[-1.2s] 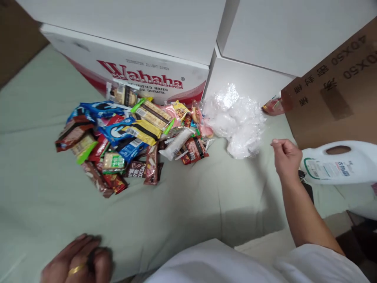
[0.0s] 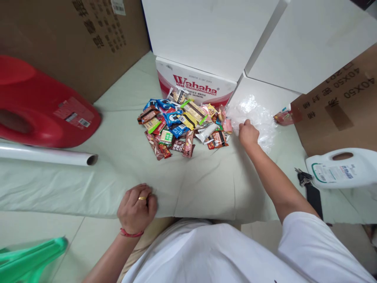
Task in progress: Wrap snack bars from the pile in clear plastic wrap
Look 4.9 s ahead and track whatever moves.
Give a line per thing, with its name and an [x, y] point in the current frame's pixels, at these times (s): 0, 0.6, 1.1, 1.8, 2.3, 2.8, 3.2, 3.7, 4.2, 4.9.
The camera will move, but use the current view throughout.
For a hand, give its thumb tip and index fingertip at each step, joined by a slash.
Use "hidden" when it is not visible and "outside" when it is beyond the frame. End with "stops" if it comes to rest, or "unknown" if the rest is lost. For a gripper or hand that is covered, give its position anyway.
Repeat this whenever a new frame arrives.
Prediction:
clear plastic wrap sheet: [240, 122] [246, 127] [212, 169] [206, 165] [201, 171] [204, 168] [207, 172] [207, 177] [205, 184] [203, 166]
left hand: [151, 192]/[154, 190] [151, 193]/[155, 191] [172, 181]/[175, 178] [195, 166]/[194, 169] [194, 164]/[191, 168] [201, 171]/[193, 165] [196, 170]/[189, 172] [192, 168]/[188, 172] [196, 171]/[197, 172] [216, 183]/[209, 177]
right hand: [242, 129]/[240, 129] [246, 134]/[253, 133] [212, 171]/[214, 170] [220, 166]/[220, 157] [207, 182]/[207, 174] [211, 171]/[212, 173] [220, 170]/[220, 172] [227, 171]/[227, 177] [214, 167]/[211, 166] [214, 161]/[216, 165]

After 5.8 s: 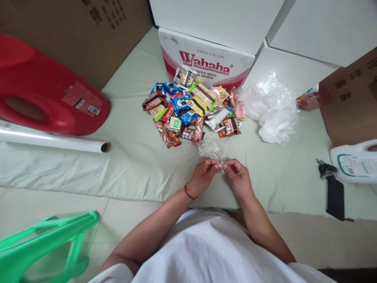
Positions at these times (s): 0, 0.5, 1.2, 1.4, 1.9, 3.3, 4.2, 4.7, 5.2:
clear plastic wrap sheet: [212, 153] [214, 153] [216, 151] [217, 156] [217, 157] [208, 176] [211, 166] [223, 170] [221, 164]
left hand: [221, 165]/[219, 169] [224, 172]/[225, 162] [226, 176]/[222, 166] [214, 163]/[213, 166] [216, 164]/[214, 165] [176, 166]/[172, 161] [224, 169]/[218, 177] [210, 172]/[204, 176] [228, 172]/[222, 180]
right hand: [222, 165]/[223, 169] [230, 163]/[224, 164] [227, 166]/[225, 166] [227, 167]/[226, 167] [228, 168]/[226, 169] [230, 167]/[231, 171] [231, 175]/[229, 179] [245, 170]/[245, 174] [237, 175]/[238, 177]

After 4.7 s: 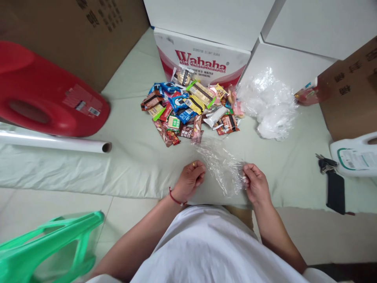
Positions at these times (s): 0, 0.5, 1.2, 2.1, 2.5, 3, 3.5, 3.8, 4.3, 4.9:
clear plastic wrap sheet: [222, 167] [220, 161] [220, 167] [215, 169] [215, 175] [210, 171] [209, 161] [209, 162] [205, 164] [209, 172]
left hand: [209, 168]/[204, 173] [227, 169]/[222, 177] [206, 170]/[202, 176] [186, 174]/[194, 177] [209, 159]/[203, 157] [178, 157]/[174, 169] [199, 186]/[198, 178] [189, 182]/[192, 177] [185, 178]/[189, 178] [177, 192]/[181, 186]
right hand: [243, 166]/[244, 171] [236, 171]/[237, 174] [242, 176]/[243, 162] [230, 148]/[232, 153] [226, 154]/[228, 159] [242, 158]/[240, 165] [237, 146]/[240, 145] [244, 171]/[243, 172] [220, 178]/[220, 174] [231, 173]/[235, 177]

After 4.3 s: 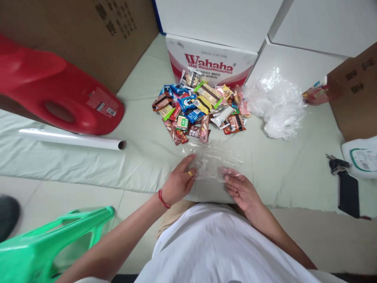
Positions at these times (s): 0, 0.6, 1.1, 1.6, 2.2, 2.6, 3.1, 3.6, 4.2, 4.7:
clear plastic wrap sheet: [212, 162] [214, 169] [225, 167] [226, 173] [222, 175] [216, 171] stops
long brown snack bar: [204, 129] [204, 129] [204, 129] [204, 129] [204, 129] [203, 126] hidden hidden [215, 142] [209, 159]
long brown snack bar: [171, 131] [171, 131] [171, 131] [171, 131] [171, 131] [171, 131] [171, 131] [171, 127] [211, 145] [205, 162]
dark red snack bar: [181, 137] [181, 137] [181, 137] [181, 137] [181, 137] [181, 137] hidden hidden [217, 140] [210, 156]
left hand: [193, 174]/[197, 175] [186, 187]/[190, 181] [212, 160]/[215, 148] [212, 169]/[215, 156] [202, 169]/[205, 159] [198, 161]/[200, 150] [197, 162]/[200, 154] [198, 162]/[200, 154] [199, 161]/[197, 143] [193, 155]/[196, 142]
right hand: [228, 175]/[227, 171] [238, 170]/[242, 175] [253, 181]/[257, 182] [255, 195]/[261, 201] [226, 153]/[223, 144] [198, 131]/[206, 120] [180, 136]/[184, 134] [179, 138]/[179, 128] [220, 152]/[217, 145] [217, 165]/[212, 155]

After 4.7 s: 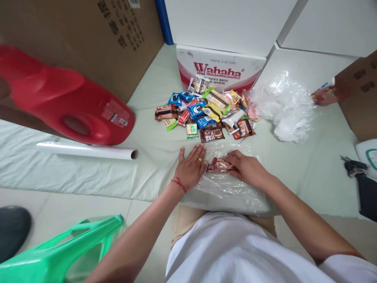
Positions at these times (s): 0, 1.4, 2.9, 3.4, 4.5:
long brown snack bar: [221, 166] [219, 170] [229, 168] [235, 168] [218, 170]
long brown snack bar: [217, 168] [217, 167] [226, 167] [233, 166] [215, 168]
dark red snack bar: [221, 162] [220, 163] [229, 162] [236, 163] [218, 163]
right hand: [230, 171]/[223, 161] [224, 176]/[221, 159] [234, 172]/[234, 164] [240, 173]/[240, 166] [226, 171]/[221, 165]

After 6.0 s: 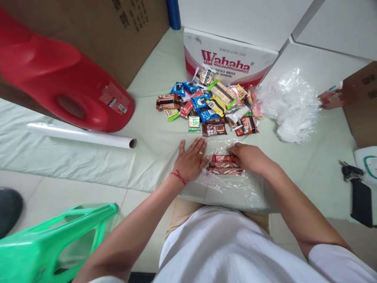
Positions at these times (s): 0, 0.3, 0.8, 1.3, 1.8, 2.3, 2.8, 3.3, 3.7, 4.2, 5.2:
clear plastic wrap sheet: [231, 173] [231, 173] [231, 173] [231, 173] [231, 173] [231, 173] [231, 173] [231, 173] [231, 173] [228, 169] [224, 160]
bright red snack packet: [187, 108] [187, 108] [187, 108] [187, 108] [187, 108] [184, 112] [187, 118] [219, 149] [215, 172] [223, 176] [223, 176]
right hand: [235, 157]/[231, 155] [232, 158]/[231, 156] [232, 161]/[231, 158] [231, 158]/[230, 156] [226, 165]/[224, 163] [193, 113]/[188, 112] [189, 113]/[186, 112] [218, 155]/[220, 154] [217, 172]/[210, 162] [226, 201]/[228, 184] [232, 155]/[229, 156]

